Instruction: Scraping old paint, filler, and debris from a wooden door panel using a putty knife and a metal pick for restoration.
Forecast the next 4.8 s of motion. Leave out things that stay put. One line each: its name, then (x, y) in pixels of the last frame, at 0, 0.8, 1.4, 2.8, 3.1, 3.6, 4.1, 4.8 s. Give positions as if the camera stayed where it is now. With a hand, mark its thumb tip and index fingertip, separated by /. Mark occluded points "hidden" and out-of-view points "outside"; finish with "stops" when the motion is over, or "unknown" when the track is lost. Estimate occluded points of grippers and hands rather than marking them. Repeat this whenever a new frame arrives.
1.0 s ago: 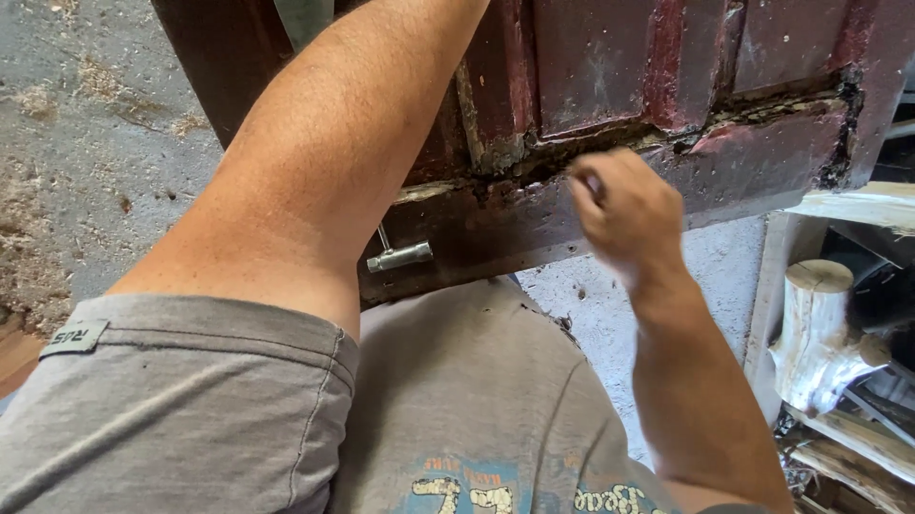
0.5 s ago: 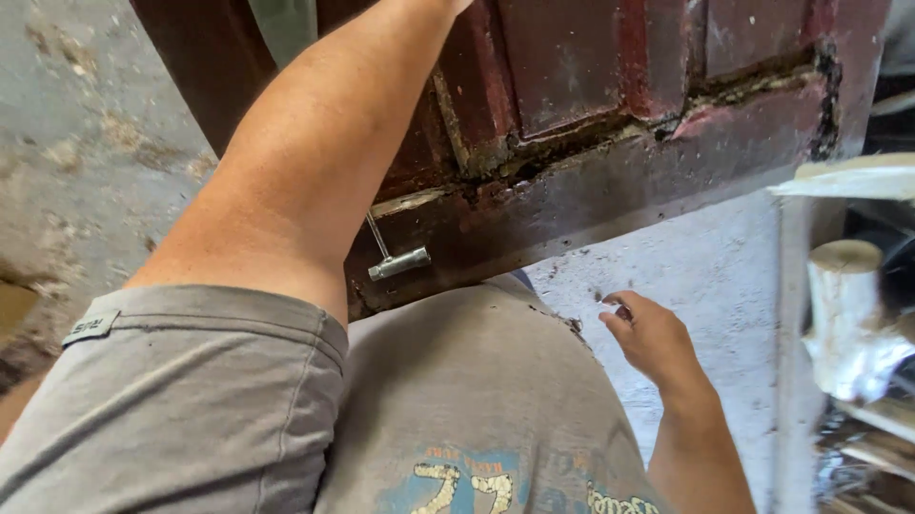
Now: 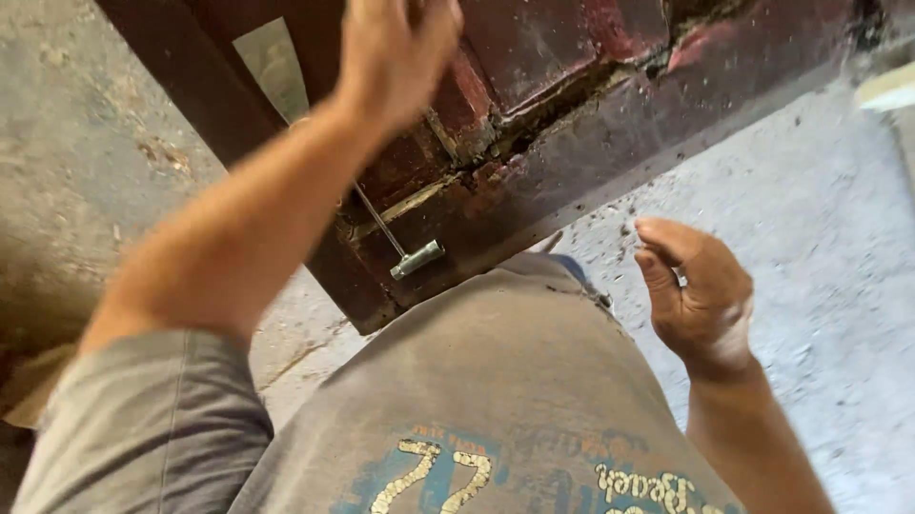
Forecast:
rusty metal pick: hidden (380, 172) (376, 190) (403, 179) (422, 177) (412, 173) (399, 190) (402, 181)
right hand: (641, 253)/(646, 232) (504, 213)/(498, 172) (497, 173)/(500, 154) (520, 120)/(524, 129) (503, 150)/(507, 135) (490, 145)/(498, 133) (551, 209)/(563, 210) (488, 129)/(483, 103)

